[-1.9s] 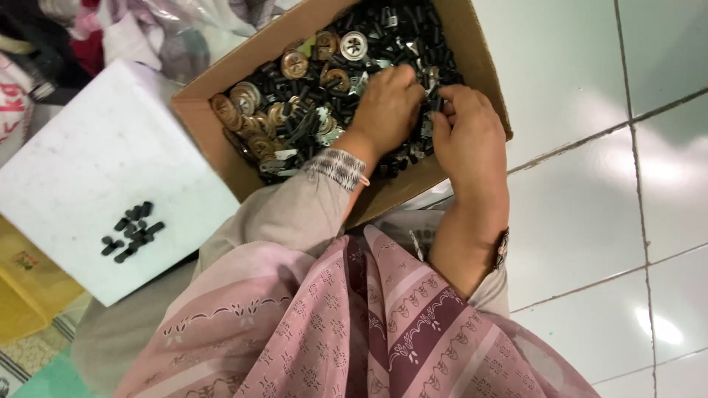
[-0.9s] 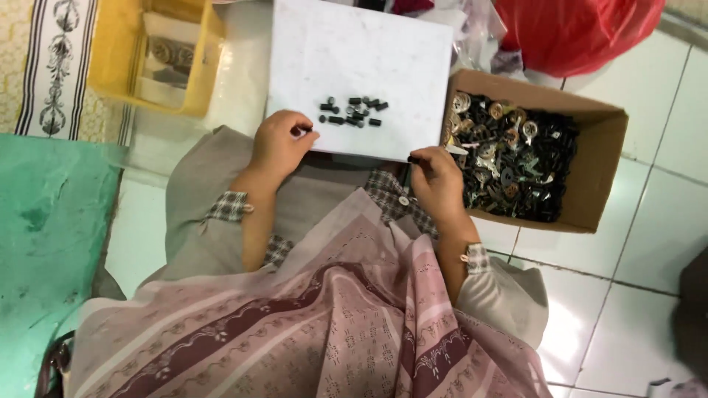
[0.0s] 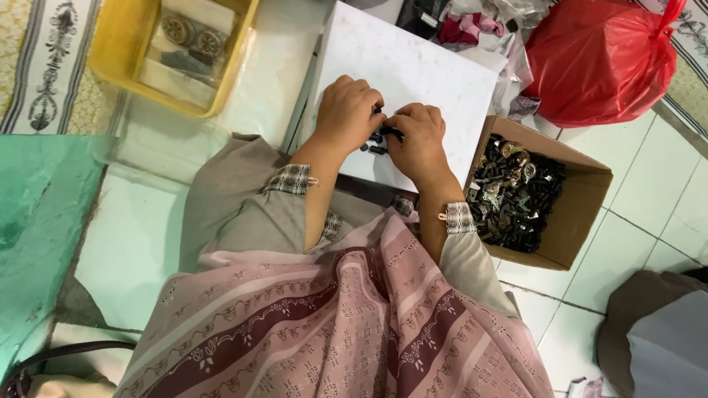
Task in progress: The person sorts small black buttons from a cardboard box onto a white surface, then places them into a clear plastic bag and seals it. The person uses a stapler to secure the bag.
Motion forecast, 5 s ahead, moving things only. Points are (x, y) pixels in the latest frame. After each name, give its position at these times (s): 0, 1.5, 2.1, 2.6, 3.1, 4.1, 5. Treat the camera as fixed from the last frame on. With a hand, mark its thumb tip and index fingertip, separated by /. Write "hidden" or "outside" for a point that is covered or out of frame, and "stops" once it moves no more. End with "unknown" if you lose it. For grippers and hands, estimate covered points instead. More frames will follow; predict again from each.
left hand: (377, 115)/(377, 106) (391, 115)/(402, 109) (510, 232)/(510, 229) (466, 207)/(469, 196) (450, 217)/(451, 212) (477, 227)/(487, 225) (485, 188)/(490, 190)
right hand: (393, 137)/(389, 127) (486, 199)/(486, 195) (530, 231)/(536, 223) (482, 200)/(483, 189) (494, 225)/(496, 215) (543, 242)/(545, 231) (554, 240)/(558, 229)

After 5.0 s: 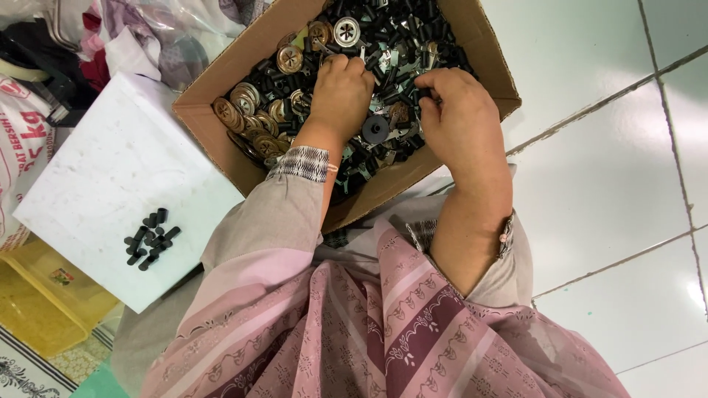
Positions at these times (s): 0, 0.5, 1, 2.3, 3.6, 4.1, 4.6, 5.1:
small black cylindrical button: (424, 93) (426, 90) (436, 90) (428, 81) (208, 273) (146, 238) (158, 233) hidden
small black cylindrical button: hidden hidden hidden hidden (149, 281) (152, 255) (148, 258) hidden
left hand: (351, 94)/(365, 83) (364, 93)/(370, 83) (380, 91)/(390, 88) (397, 103)/(398, 99) (159, 274)/(146, 272) (161, 258)/(146, 255) (152, 262)/(144, 262) (149, 256)/(124, 247)
right hand: (430, 103)/(418, 84) (434, 100)/(423, 81) (445, 102)/(433, 80) (437, 91)/(427, 71) (216, 277)/(195, 270) (154, 238)/(142, 238) (156, 225)/(156, 228) (139, 227)/(136, 232)

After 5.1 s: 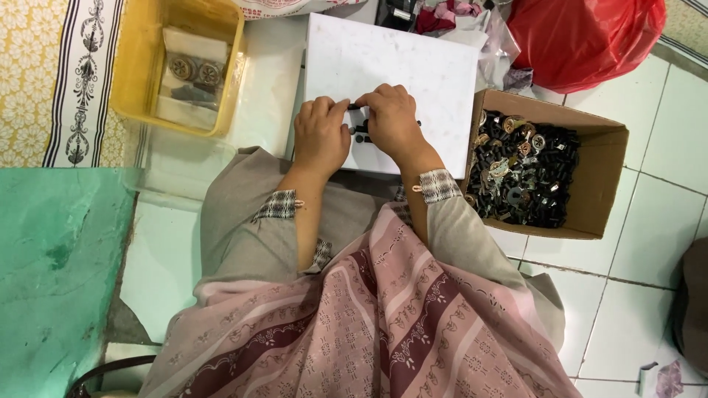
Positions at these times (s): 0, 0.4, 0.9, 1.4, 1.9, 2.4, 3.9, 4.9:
left hand: (344, 128)/(347, 107) (334, 117)/(347, 105) (347, 124)/(347, 122) (341, 134)/(345, 125) (429, 205)/(432, 202) (513, 188)/(511, 192) (477, 203)/(480, 201) (521, 170)/(526, 168)
right hand: (374, 107)/(360, 107) (361, 106)/(358, 101) (366, 133)/(363, 126) (395, 140)/(395, 135) (535, 209)/(542, 200) (548, 202)/(551, 189) (520, 207)/(527, 204) (549, 209)/(557, 209)

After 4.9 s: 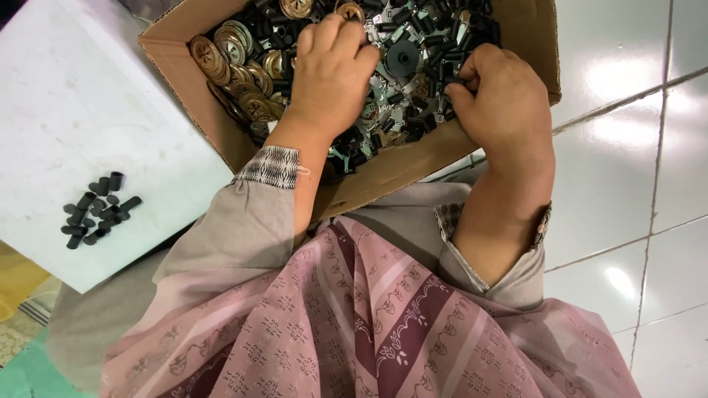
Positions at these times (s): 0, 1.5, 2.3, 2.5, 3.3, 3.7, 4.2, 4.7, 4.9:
small black cylindrical button: (456, 82) (465, 52) (302, 171) (257, 201) (170, 249) (165, 249) (201, 232) (165, 231) (121, 211)
small black cylindrical button: hidden hidden (175, 266) (186, 252) (175, 247) (169, 245) (167, 244) (165, 244) hidden
left hand: (367, 64)/(371, 56) (452, 122)/(456, 99) (183, 265)/(173, 257) (192, 250)/(185, 242) (178, 254)/(149, 226) (178, 255)/(153, 231) (179, 261)/(161, 245) (179, 248)/(146, 236) (135, 250)/(102, 245)
right hand: (457, 90)/(470, 82) (463, 56)/(474, 48) (305, 174)/(305, 168) (263, 207)/(259, 201) (176, 245)/(164, 249) (172, 249)/(166, 251) (202, 237)/(202, 227) (171, 235)/(168, 229) (129, 212)/(119, 209)

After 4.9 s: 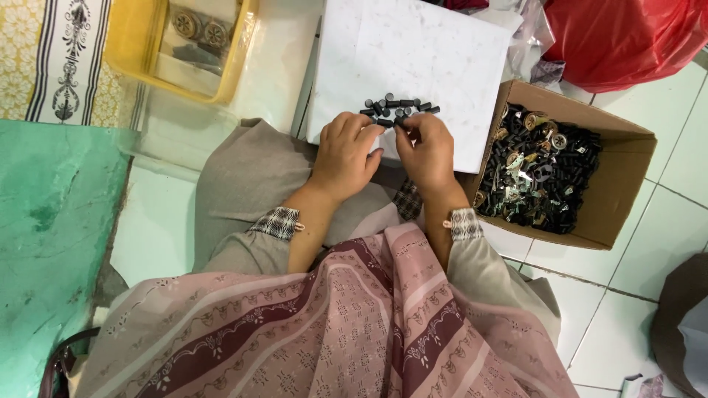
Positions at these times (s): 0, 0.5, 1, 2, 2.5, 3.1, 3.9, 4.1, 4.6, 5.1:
small black cylindrical button: (400, 124) (394, 108) hidden hidden hidden hidden hidden hidden hidden hidden
clear plastic bag: hidden hidden hidden (287, 70) (279, 76) (286, 145) (292, 175) (313, 171) (332, 144) (288, 178)
left hand: (381, 151)/(382, 131) (384, 118)/(390, 96) (400, 132)/(411, 122) (274, 148)/(271, 126) (275, 147)/(277, 136) (263, 159)/(259, 141) (276, 157)/(288, 144) (275, 136)/(286, 126) (276, 73)/(282, 60) (312, 231)/(289, 194)
right hand: (401, 128)/(407, 123) (396, 114)/(401, 108) (406, 134)/(404, 131) (280, 124)/(275, 86) (279, 118)/(281, 119) (313, 150)/(312, 148) (313, 184)/(309, 181) (346, 200)/(338, 197) (363, 221)/(356, 213) (313, 209)/(314, 208)

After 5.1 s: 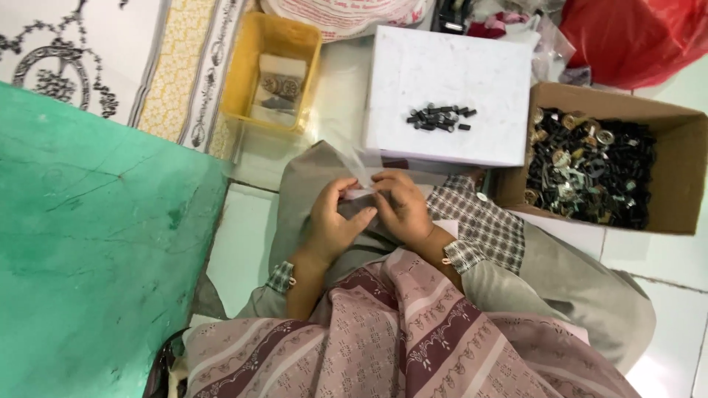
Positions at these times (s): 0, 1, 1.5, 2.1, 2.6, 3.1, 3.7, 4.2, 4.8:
clear plastic bag: (353, 166) (425, 206) (412, 213) (416, 222) (422, 217) (418, 217) (401, 206) (428, 220) (420, 208)
left hand: (375, 208)/(355, 179) (416, 220)/(407, 203) (423, 241)/(429, 230) (428, 255)/(433, 251) (420, 247)/(421, 245) (430, 252)/(433, 251) (415, 239)/(414, 235) (409, 230)/(412, 225) (408, 233)/(410, 228)
right hand: (374, 192)/(376, 191) (437, 238)/(440, 237) (433, 249)/(435, 243) (443, 254)/(447, 258) (438, 250)/(444, 247) (433, 249)/(444, 257) (444, 241)/(447, 234) (427, 267)/(440, 234) (427, 244)/(443, 223)

